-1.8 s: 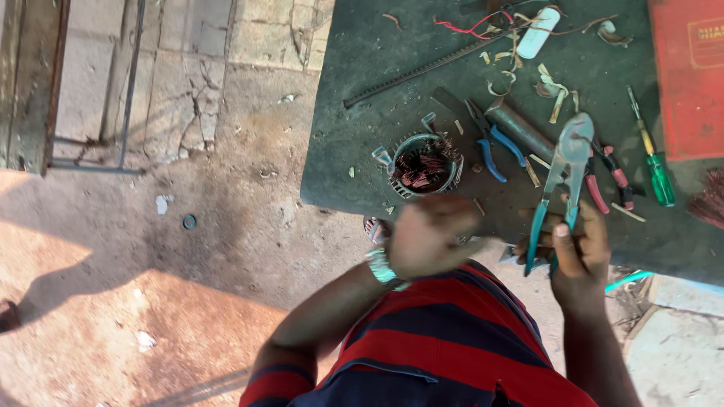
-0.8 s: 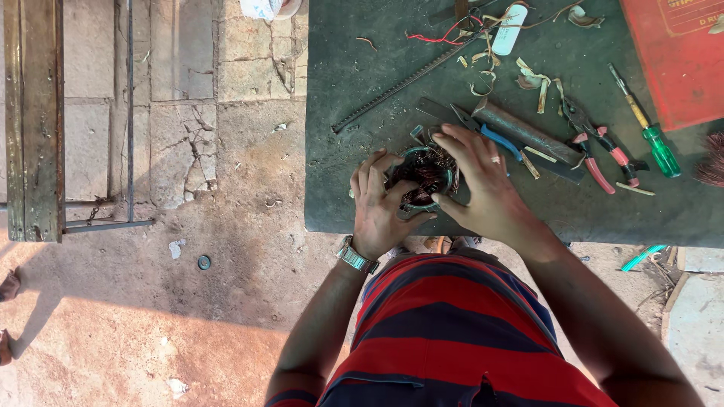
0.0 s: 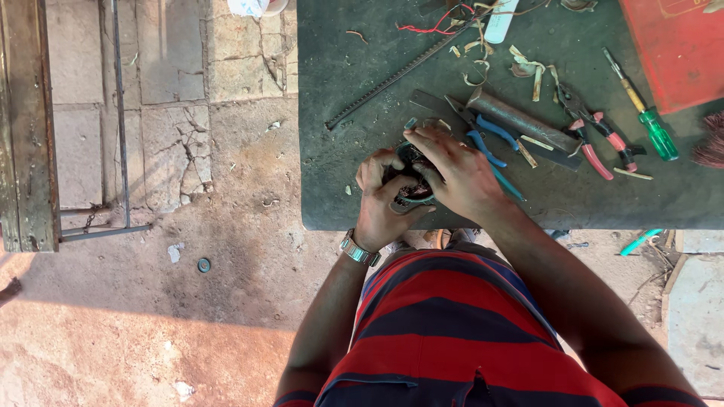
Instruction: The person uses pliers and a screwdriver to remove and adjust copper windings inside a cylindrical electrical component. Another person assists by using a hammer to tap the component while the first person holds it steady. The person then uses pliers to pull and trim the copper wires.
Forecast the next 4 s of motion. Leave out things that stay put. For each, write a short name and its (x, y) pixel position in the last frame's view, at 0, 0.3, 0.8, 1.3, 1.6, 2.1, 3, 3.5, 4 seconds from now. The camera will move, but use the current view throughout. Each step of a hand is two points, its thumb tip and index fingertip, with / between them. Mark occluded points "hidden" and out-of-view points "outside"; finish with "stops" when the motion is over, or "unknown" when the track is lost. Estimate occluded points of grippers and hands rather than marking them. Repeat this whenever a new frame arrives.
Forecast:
left hand: (431, 213)/(416, 186) (433, 213)/(416, 187) (432, 214)/(420, 185) (435, 216)/(418, 195) (434, 215)/(419, 188) (433, 201)/(411, 160) (418, 197)/(415, 174) (423, 216)/(426, 174) (417, 212)/(413, 201)
right hand: (427, 169)/(409, 132) (424, 170)/(412, 132) (421, 174)/(413, 129) (417, 152)/(414, 137) (416, 153)/(413, 135) (433, 186)/(421, 119) (426, 173)/(425, 107) (428, 173)/(415, 129) (439, 162)/(439, 129)

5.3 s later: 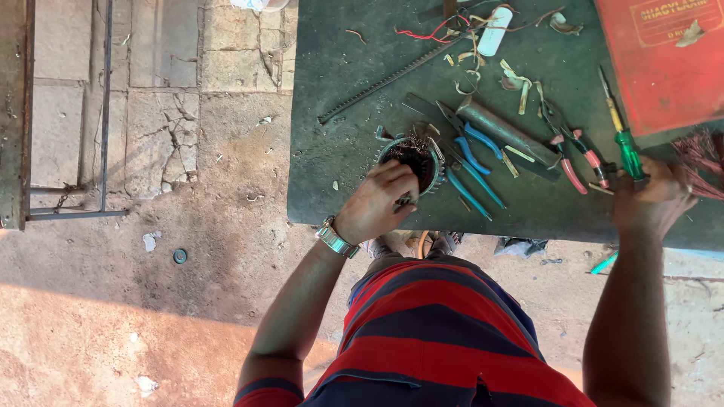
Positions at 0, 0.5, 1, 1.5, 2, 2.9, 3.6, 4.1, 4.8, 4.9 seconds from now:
teal-handled cable cutter pliers: (458, 172) (458, 172) (458, 172) (458, 172) (458, 172) (458, 172) (458, 172) (459, 166) (509, 162) (519, 175)
green-handled screwdriver with yellow shaft: (621, 130) (613, 146) (485, 169) (462, 160) (509, 184) (623, 170) (602, 99) stops
left hand: (415, 211)/(411, 196) (437, 201)/(432, 156) (424, 190)/(429, 155) (427, 193)/(427, 156) (428, 194)/(420, 160) (424, 165)/(394, 92) (404, 160)/(412, 73) (399, 148)/(363, 86) (490, 227)/(476, 192) (504, 225)/(486, 190)
right hand: (625, 181)/(636, 168) (659, 161)/(669, 155) (508, 171)/(526, 153) (468, 153)/(481, 139) (567, 191)/(562, 181) (672, 191)/(680, 189) (578, 149)/(573, 141) (472, 200)/(483, 173) (571, 198)/(569, 195) (599, 212)/(595, 205)

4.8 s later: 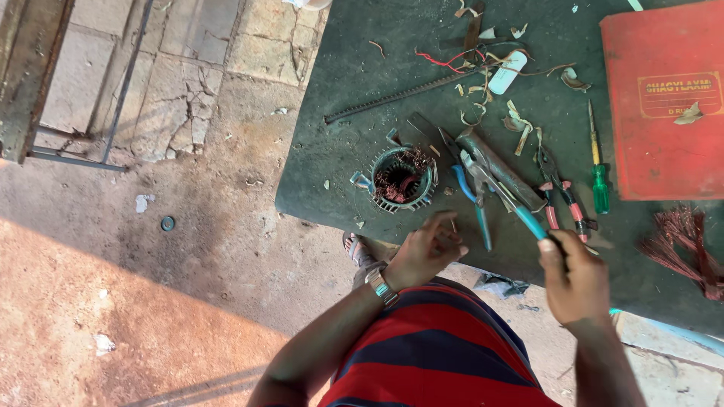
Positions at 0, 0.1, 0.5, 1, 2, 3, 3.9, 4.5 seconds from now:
teal-handled cable cutter pliers: (494, 197) (500, 211) (479, 224) (442, 193) (445, 214) (425, 208) (437, 212) (449, 207)
left hand: (463, 255)/(458, 219) (477, 256)/(468, 219) (479, 232)/(494, 239) (468, 223)/(481, 231) (428, 199)/(467, 225) (444, 235)/(401, 186) (436, 223)/(431, 179) (404, 142)/(407, 129)
right hand: (544, 244)/(544, 240) (567, 262)/(566, 255) (528, 226)/(538, 217) (429, 154)/(453, 155) (453, 227)/(458, 213) (457, 239)/(450, 180) (468, 199)/(462, 218) (494, 242)/(500, 224)

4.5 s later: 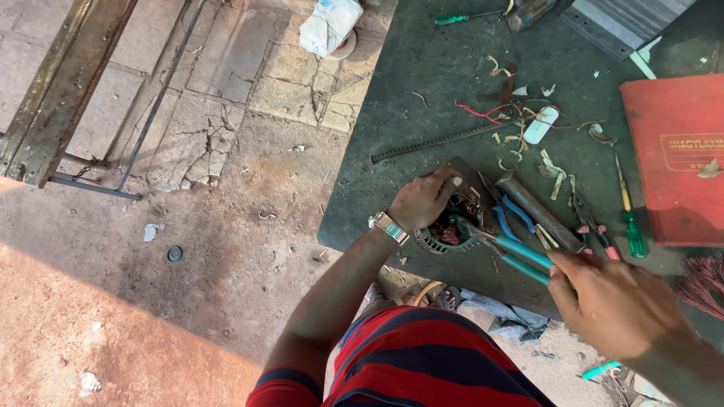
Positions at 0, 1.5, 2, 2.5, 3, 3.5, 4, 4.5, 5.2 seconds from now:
teal-handled cable cutter pliers: (502, 246) (499, 240) (500, 255) (495, 273) (500, 263) (480, 239) (496, 260) (493, 286) (482, 276)
left hand: (455, 183)/(455, 172) (442, 175)/(438, 169) (447, 179)/(446, 173) (446, 177)/(445, 173) (441, 181)/(439, 175) (454, 185)/(437, 179) (451, 190)/(444, 183) (449, 188)/(448, 185) (441, 187)/(440, 186)
right hand: (554, 282)/(555, 264) (543, 269)/(532, 232) (528, 294)/(508, 269) (518, 315)/(499, 272) (523, 307)/(493, 272) (509, 275)/(513, 257) (512, 295)/(512, 298) (511, 332)/(497, 307) (501, 328)/(491, 284)

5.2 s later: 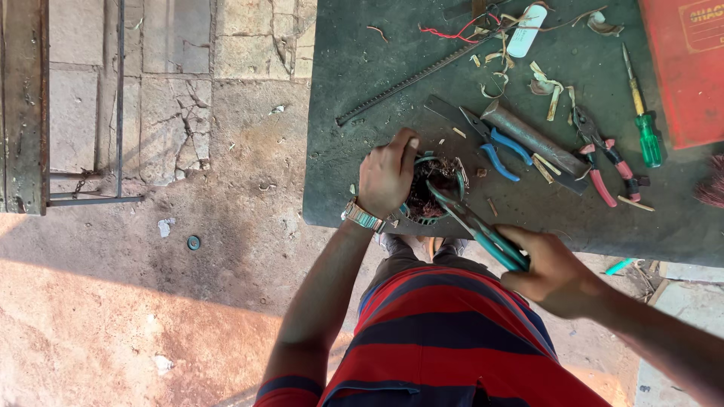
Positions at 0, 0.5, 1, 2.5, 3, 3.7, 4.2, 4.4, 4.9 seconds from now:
teal-handled cable cutter pliers: (477, 228) (472, 199) (499, 207) (544, 164) (539, 185) (490, 148) (476, 138) (473, 138) (485, 154)
left hand: (414, 143)/(414, 140) (430, 145)/(416, 143) (429, 146)/(425, 139) (429, 137)/(427, 123) (451, 215)/(433, 148) (447, 216)/(427, 143) (446, 214)/(425, 174) (438, 210)/(409, 158) (415, 182)/(455, 136)
right hand: (502, 280)/(488, 234) (490, 223)/(510, 218) (556, 239)/(550, 212) (532, 194)/(529, 186) (524, 218)/(522, 202) (461, 191)/(482, 169) (449, 179)/(468, 159) (448, 178)/(467, 158) (465, 186)/(476, 169)

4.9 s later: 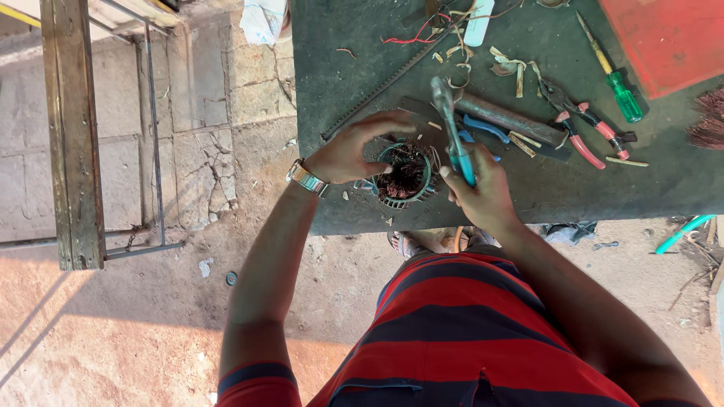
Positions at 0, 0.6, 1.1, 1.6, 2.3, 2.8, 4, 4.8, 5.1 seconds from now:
teal-handled cable cutter pliers: (454, 139) (517, 157) (507, 159) (515, 165) (505, 170) (495, 171) stops
cylindrical motor stator with copper windings: (402, 173) (394, 180) (393, 191) stops
left hand: (391, 175)/(415, 125) (379, 178)/(367, 143) (381, 195)/(391, 153) (385, 180)/(396, 155) (381, 177)/(399, 141) (383, 187)/(388, 145) (383, 200)/(385, 186) (391, 190)/(392, 160) (383, 188)/(398, 160)
right hand: (441, 172)/(450, 155) (490, 184)/(499, 171) (483, 186)/(488, 179) (492, 192)/(500, 178) (483, 194)/(490, 183) (477, 195)/(483, 184) (477, 197)/(483, 186) stops

